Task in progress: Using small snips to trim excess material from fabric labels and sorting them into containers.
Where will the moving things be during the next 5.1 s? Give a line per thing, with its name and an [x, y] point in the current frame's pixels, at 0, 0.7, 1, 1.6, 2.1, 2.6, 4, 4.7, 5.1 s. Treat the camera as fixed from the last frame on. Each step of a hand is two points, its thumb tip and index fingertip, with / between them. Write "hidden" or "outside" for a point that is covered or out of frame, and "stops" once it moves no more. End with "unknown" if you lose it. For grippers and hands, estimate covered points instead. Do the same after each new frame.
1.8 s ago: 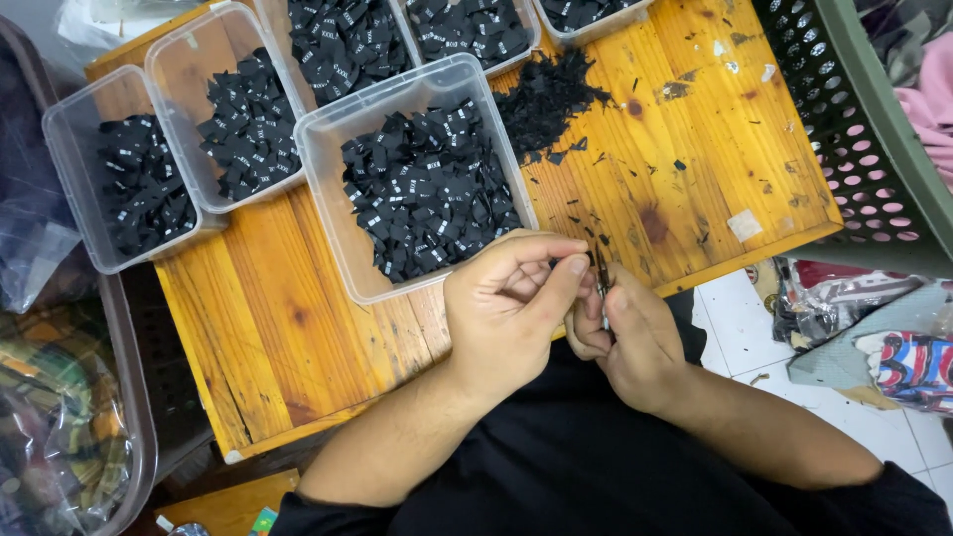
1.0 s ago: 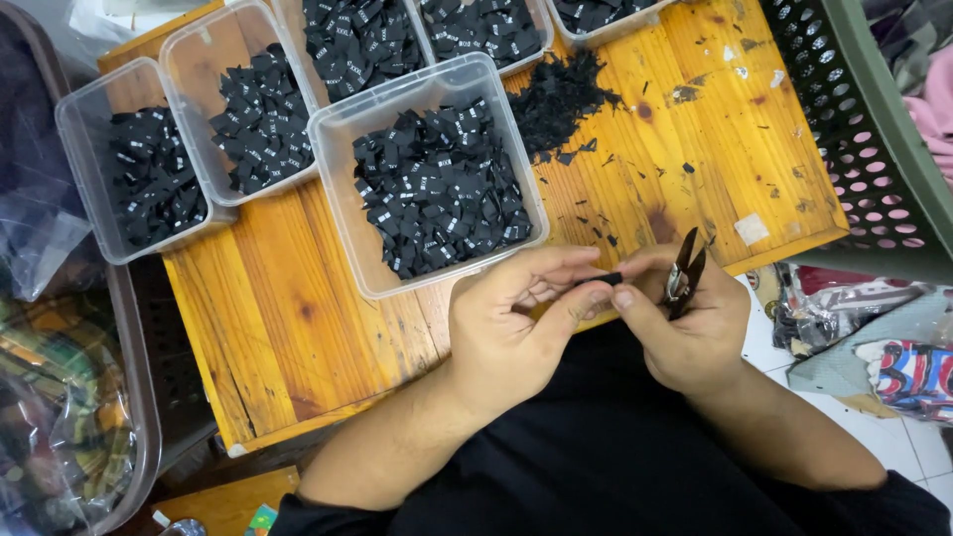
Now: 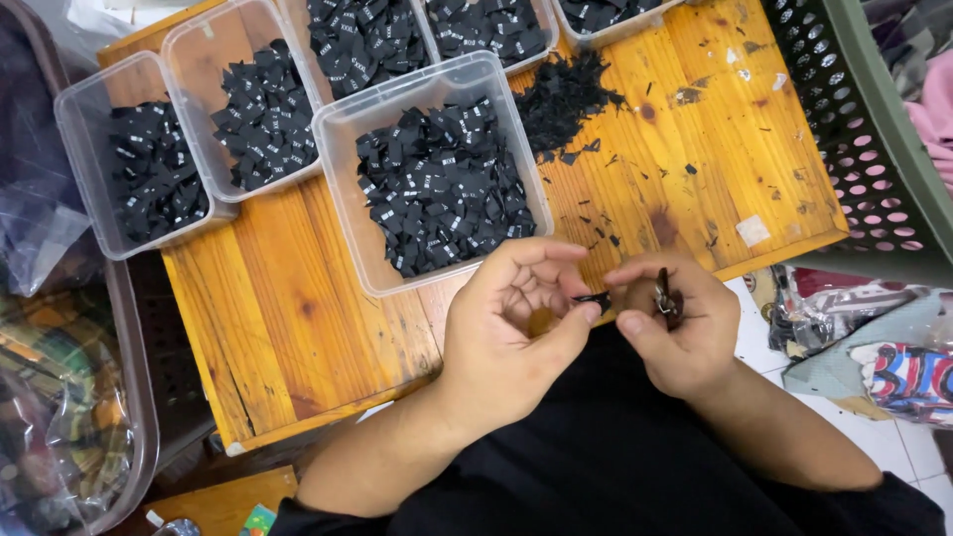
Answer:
small black thread snips: [667, 301] [664, 285] [664, 284] [662, 286] [666, 230] [633, 210] stops
black fabric size label: [591, 299] [600, 288] [599, 287] [596, 283] [419, 250] hidden hidden hidden hidden
left hand: [596, 306]/[580, 247] [600, 306]/[580, 240] [599, 308]/[575, 242] [595, 301]/[568, 237] [430, 258]/[386, 205] [236, 154]/[201, 124] [247, 136]/[259, 129] [263, 127]/[272, 123] [277, 121]/[281, 106]
right hand: [619, 306]/[614, 273] [615, 286]/[615, 283] [613, 288]/[613, 290] [613, 286]/[610, 289] [639, 238]/[626, 244] [615, 210]/[593, 231] [617, 218]/[596, 234] [620, 217]/[598, 231] [618, 207]/[596, 228]

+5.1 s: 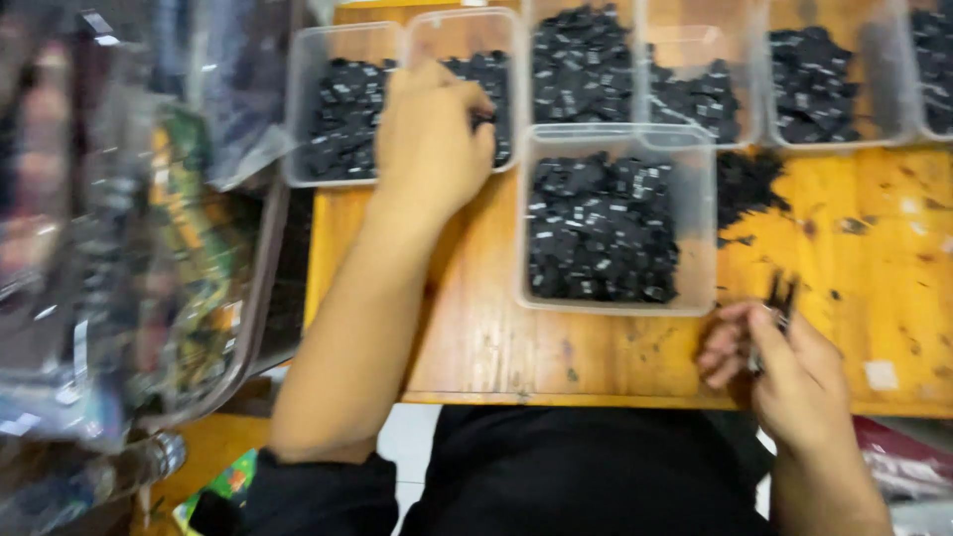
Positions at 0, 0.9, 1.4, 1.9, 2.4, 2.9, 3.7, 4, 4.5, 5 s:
small black thread snips: [776, 316] [806, 142] [661, 171] [671, 225] [662, 226] [663, 223] [652, 233] [681, 227] [746, 216] [773, 193]
left hand: [481, 123]/[488, 112] [475, 129]/[482, 126] [538, 137]/[552, 144] [408, 90]/[450, 75] [430, 90]/[469, 86] [515, 137]/[533, 138] [610, 129]/[620, 132] [606, 127]/[626, 125] [700, 198]/[703, 178] [698, 168]/[713, 158]
right hand: [757, 307]/[721, 317] [766, 144]/[745, 159] [663, 189]/[641, 180] [692, 228]/[634, 196] [701, 214]/[631, 204] [702, 216]/[636, 205] [689, 210]/[652, 213] [663, 196]/[659, 233] [705, 210]/[711, 225] [721, 185]/[719, 164]

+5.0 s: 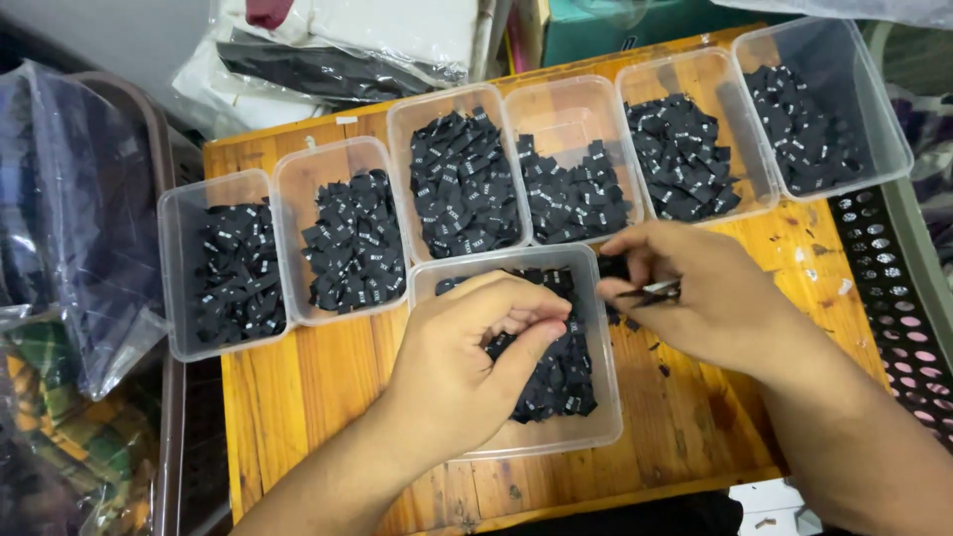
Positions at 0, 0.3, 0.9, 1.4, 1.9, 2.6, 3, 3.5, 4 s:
small black thread snips: [655, 292] [679, 306] [675, 346] [657, 353] [631, 367] [634, 357] [680, 322] [712, 341] [695, 355]
black fabric label marked XXL: hidden hidden [596, 349] [632, 344] [627, 358] [641, 349] [646, 354] [646, 328] [630, 347]
left hand: [556, 322]/[567, 314] [559, 327]/[570, 308] [591, 355]/[600, 344] [630, 349]/[636, 344] [629, 362]/[635, 364] [639, 355]/[641, 361] [625, 360]/[647, 367] [596, 389]/[660, 323] [611, 359]/[633, 322]
right hand: [605, 291]/[603, 262] [607, 304]/[593, 284] [606, 353]/[599, 348] [673, 382]/[630, 379] [644, 393]/[610, 386] [643, 376]/[631, 390] [690, 344]/[636, 327] [666, 361]/[650, 347] [641, 368]/[636, 367]

